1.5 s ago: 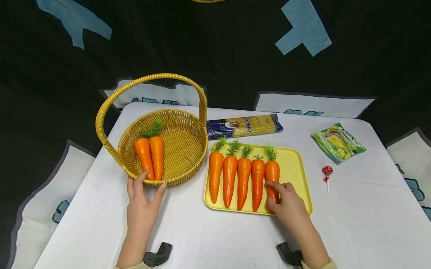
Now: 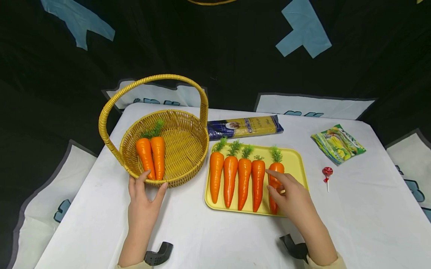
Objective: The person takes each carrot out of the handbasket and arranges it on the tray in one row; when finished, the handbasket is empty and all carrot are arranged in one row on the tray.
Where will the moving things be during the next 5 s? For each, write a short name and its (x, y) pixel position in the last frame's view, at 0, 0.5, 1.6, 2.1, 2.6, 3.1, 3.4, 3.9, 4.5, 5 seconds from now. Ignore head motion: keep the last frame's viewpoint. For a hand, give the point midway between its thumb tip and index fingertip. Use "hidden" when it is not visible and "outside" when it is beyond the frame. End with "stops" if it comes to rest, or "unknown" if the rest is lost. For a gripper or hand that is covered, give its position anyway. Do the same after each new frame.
orange toy carrot with green top: (158, 155) (158, 155) (158, 155) (158, 155) (158, 155) (158, 153) (159, 153) (158, 153) (157, 151) (156, 146)
right hand: (261, 179) (222, 160) (162, 161) (158, 162) (155, 164) (151, 165) (148, 167) (151, 166) (151, 161) (149, 156)

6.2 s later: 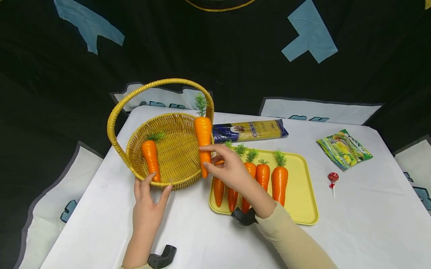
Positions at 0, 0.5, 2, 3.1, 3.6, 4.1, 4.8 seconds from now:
orange toy carrot with green top: (204, 142) (244, 148) (294, 185) stops
right hand: (197, 157) (234, 163) (283, 195) (282, 196) (280, 184) (243, 166) (174, 158)

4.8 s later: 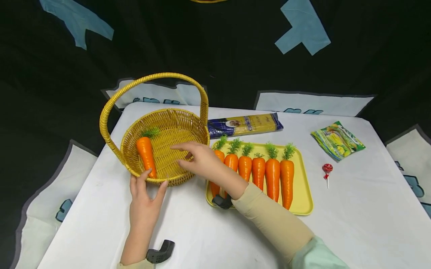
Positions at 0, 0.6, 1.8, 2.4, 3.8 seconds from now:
orange toy carrot with green top: (146, 155) (146, 155) (146, 153) (146, 154) (156, 142)
right hand: (169, 154) (149, 159) (142, 164) (139, 166) (151, 154)

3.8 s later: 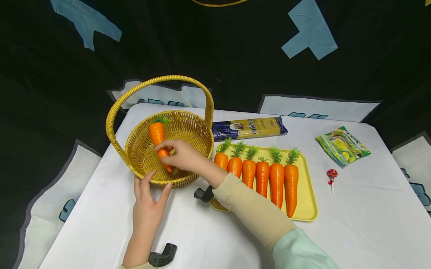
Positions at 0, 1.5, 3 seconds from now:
orange toy carrot with green top: (160, 143) (243, 151) (307, 183)
right hand: (156, 155) (236, 167) (296, 192)

